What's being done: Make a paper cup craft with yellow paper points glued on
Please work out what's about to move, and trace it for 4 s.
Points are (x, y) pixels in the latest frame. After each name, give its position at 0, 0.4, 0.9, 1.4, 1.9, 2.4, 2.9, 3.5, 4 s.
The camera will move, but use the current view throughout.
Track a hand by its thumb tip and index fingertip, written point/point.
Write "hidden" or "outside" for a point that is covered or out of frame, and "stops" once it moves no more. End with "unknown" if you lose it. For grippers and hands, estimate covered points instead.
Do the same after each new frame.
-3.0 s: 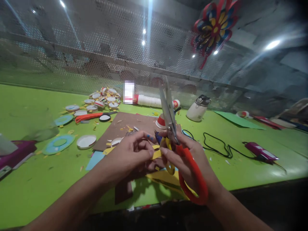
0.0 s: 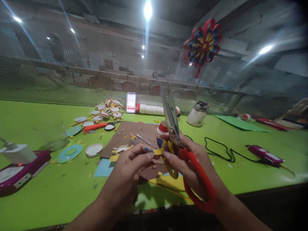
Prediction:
scissors with red and yellow handles: (177, 145) (175, 147) (165, 167) (163, 168) (164, 168) (166, 169) (167, 170) (166, 170) hidden
small yellow paper piece: (158, 152) (161, 160) (144, 134) (148, 132) (154, 130) (156, 133) (157, 133) (156, 133) (148, 141)
left hand: (155, 152)/(158, 154) (164, 161)/(161, 162) (147, 135)/(147, 137) (153, 132)/(152, 135) (158, 132)/(155, 132) (159, 134)/(158, 137) (159, 135)/(159, 138) (159, 135)/(158, 138) (153, 141)/(151, 144)
right hand: (165, 153)/(161, 138) (167, 163)/(153, 148) (159, 174)/(153, 166) (155, 177)/(150, 164) (156, 176)/(153, 161) (159, 177)/(153, 165) stops

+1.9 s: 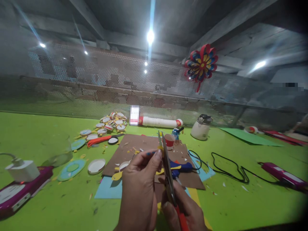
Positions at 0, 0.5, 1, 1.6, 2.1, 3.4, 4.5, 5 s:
scissors with red and yellow handles: (171, 192) (174, 193) (174, 195) (174, 194) hidden (212, 201) (188, 180) (202, 216)
small yellow paper piece: (160, 148) (162, 151) (163, 151) (162, 151) (154, 160) (165, 185) (166, 182) (161, 173)
left hand: (164, 151)/(162, 151) (165, 153)/(164, 156) (165, 154)/(166, 157) (165, 154)/(165, 157) (159, 160)/(157, 163) (167, 186)/(160, 156) (169, 181)/(166, 186) (163, 174)/(159, 176)
right hand: (163, 202)/(158, 182) (167, 203)/(159, 187) stops

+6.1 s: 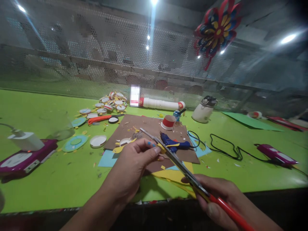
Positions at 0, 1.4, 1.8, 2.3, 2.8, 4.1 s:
scissors with red and yellow handles: (200, 189) (217, 152) (210, 152) (205, 149) (198, 146) (198, 146)
small yellow paper piece: (161, 148) (142, 139) (132, 139) (135, 133) (141, 127) (139, 140)
white paper cup base with yellow points: (125, 142) (125, 142) (125, 142) (125, 142) (125, 142) (137, 146)
left hand: (163, 148)/(161, 151) (143, 139)/(141, 141) (133, 138)/(131, 131) (140, 133)/(145, 112) (124, 133)/(123, 134) (135, 140)/(132, 140)
right hand: (201, 206)/(181, 196) (212, 154)/(214, 149) (205, 147)/(204, 143) (133, 130)/(137, 135) (141, 124)/(143, 128) (139, 137)/(140, 141)

